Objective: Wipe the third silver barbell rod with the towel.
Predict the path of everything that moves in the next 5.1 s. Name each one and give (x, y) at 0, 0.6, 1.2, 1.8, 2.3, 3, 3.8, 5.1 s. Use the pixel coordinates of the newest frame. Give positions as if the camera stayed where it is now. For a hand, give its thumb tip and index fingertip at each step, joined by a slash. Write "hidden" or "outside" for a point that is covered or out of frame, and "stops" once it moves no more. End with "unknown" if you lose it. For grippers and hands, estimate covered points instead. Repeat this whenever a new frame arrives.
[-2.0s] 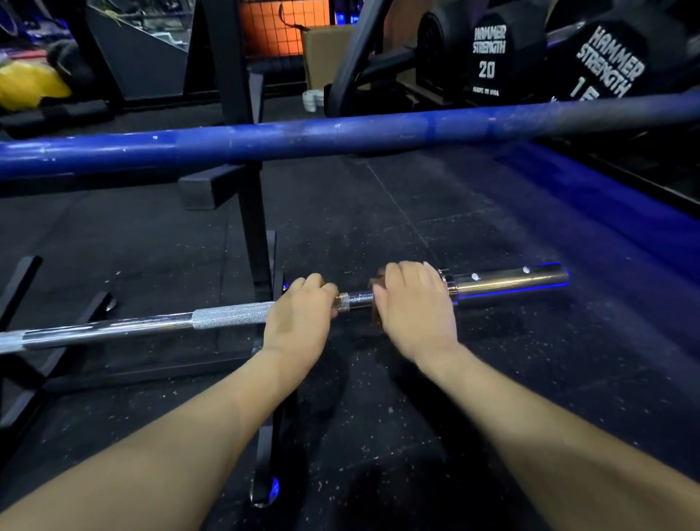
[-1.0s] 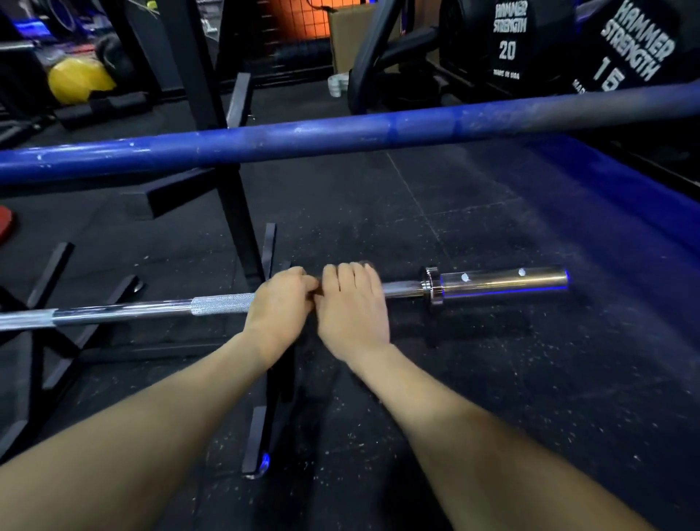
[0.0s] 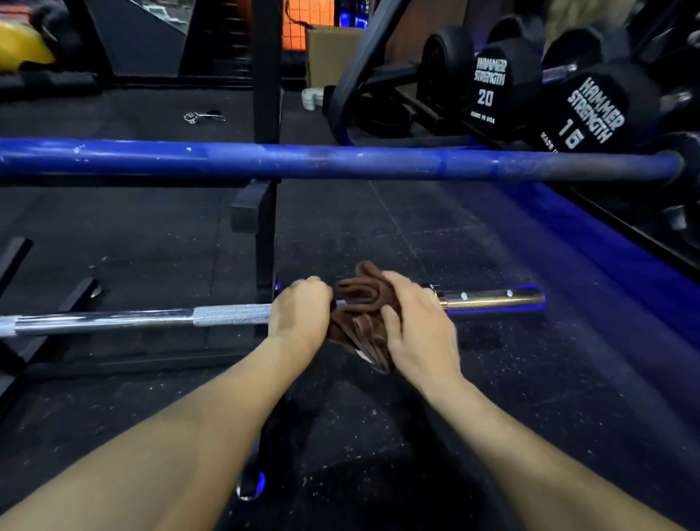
brown towel: (364, 313) (390, 305) (394, 336) (371, 328) (405, 367) (473, 284) (455, 282) (508, 276)
silver barbell rod: (260, 313) (260, 313) (260, 313) (260, 313) (260, 313) (306, 313) (317, 312) (328, 311)
left hand: (311, 294)/(319, 295) (316, 305)/(324, 303) (326, 312)/(330, 298) (319, 311)/(328, 306) (357, 312)/(368, 298) (448, 310)/(426, 271) (440, 315)/(433, 279) (445, 317)/(426, 272)
right hand: (385, 306)/(380, 270) (409, 356)/(410, 326) (423, 326)/(420, 305) (390, 312)/(389, 300) (432, 349)/(424, 337) (485, 284)/(493, 257) (452, 297)/(441, 286) (505, 289)/(497, 272)

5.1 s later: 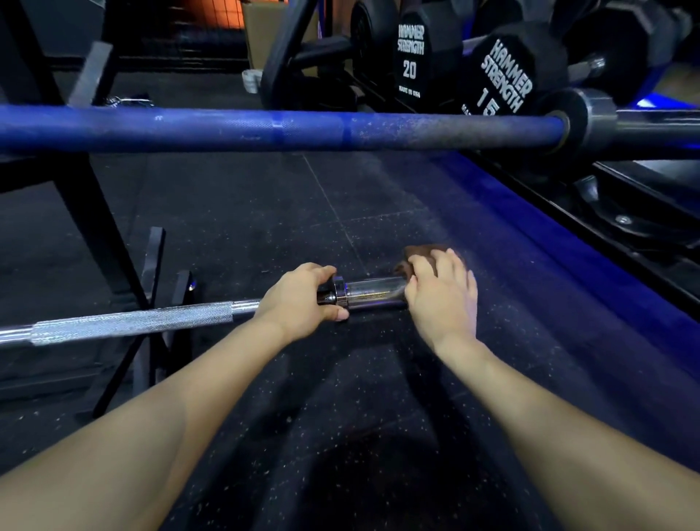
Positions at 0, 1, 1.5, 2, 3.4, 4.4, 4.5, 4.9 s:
brown towel: (420, 261) (379, 276) (376, 267) (363, 267) (426, 262) (406, 268) (433, 265) (457, 296)
silver barbell rod: (219, 313) (214, 313) (238, 309) stops
left hand: (349, 311)/(333, 261) (345, 298)/(336, 278) (353, 307)/(332, 258) (348, 299)/(330, 268) (347, 312)/(340, 261) (352, 309)/(337, 257) (353, 307)/(337, 257) (348, 290)/(327, 262)
right hand: (416, 276)/(411, 256) (380, 303)/(377, 269) (380, 307)/(369, 264) (355, 305)/(347, 254) (439, 298)/(417, 250) (412, 300)/(398, 272) (443, 288)/(425, 252) (462, 311)/(484, 280)

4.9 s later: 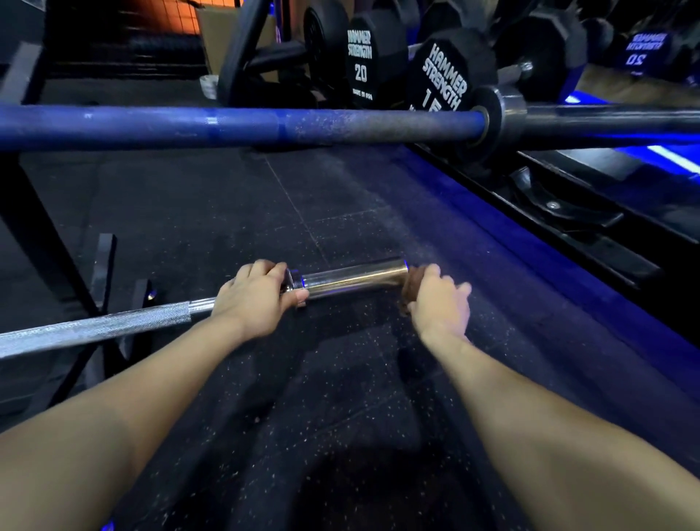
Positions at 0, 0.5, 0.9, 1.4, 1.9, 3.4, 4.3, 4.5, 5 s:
brown towel: (413, 285) (329, 259) (402, 263) (376, 257) (358, 259) (382, 264) (340, 268) (398, 262) (372, 294)
silver barbell rod: (199, 308) (196, 307) (202, 306) (191, 308) (193, 308) (196, 307) (184, 310) stops
left hand: (306, 284)/(285, 259) (302, 306)/(296, 259) (305, 298)/(295, 254) (302, 318)/(297, 265) (306, 298)/(292, 258) (284, 275)/(282, 263) (310, 294)/(289, 276) (309, 285)/(290, 285) (278, 272)/(278, 251)
right hand: (418, 299)/(437, 268) (322, 305)/(306, 260) (413, 278)/(398, 238) (381, 280)/(381, 238) (368, 290)/(351, 259) (385, 309)/(377, 258) (346, 308)/(338, 273) (397, 299)/(404, 262) (375, 309)/(384, 273)

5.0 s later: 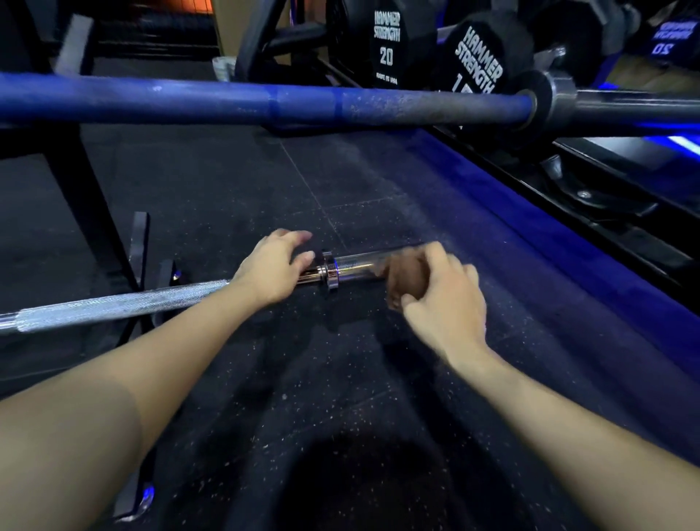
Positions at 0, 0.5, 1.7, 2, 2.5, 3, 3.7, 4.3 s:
brown towel: (406, 277) (341, 290) (337, 323) (338, 319) (337, 324) (338, 321) (378, 270) (446, 310)
silver barbell rod: (217, 290) (185, 295) (191, 295) (197, 295) (191, 293) (193, 292) (206, 290) (225, 279)
left hand: (310, 254)/(308, 234) (309, 270)/(324, 244) (317, 249)/(322, 245) (325, 265)/(333, 249) (322, 240)/(320, 247) (319, 257)/(319, 252) (330, 260)/(327, 240) (398, 281)/(382, 285)
right hand: (408, 292)/(419, 256) (332, 314)/(341, 287) (327, 319)/(351, 297) (330, 314)/(351, 294) (325, 319)/(347, 305) (328, 312)/(347, 302) (377, 272)/(379, 249) (444, 305)/(454, 283)

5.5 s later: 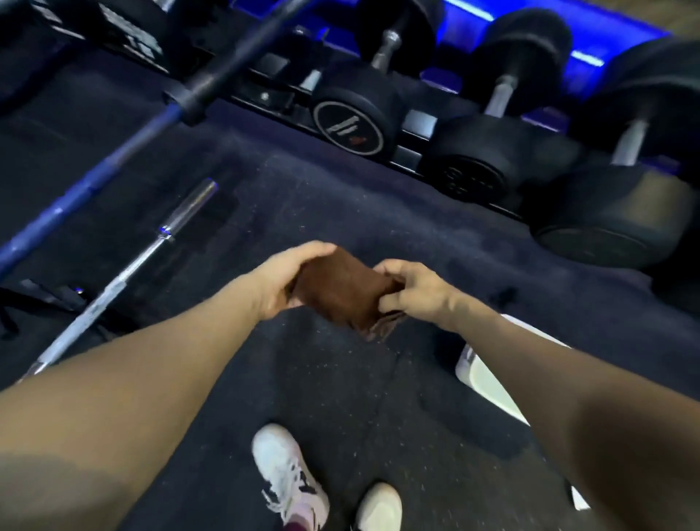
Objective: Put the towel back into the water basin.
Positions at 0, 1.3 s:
brown towel: (346, 291) (517, 326)
left hand: (338, 252)/(335, 265) (500, 344)/(505, 323)
right hand: (381, 310)/(369, 289) (540, 321)/(545, 307)

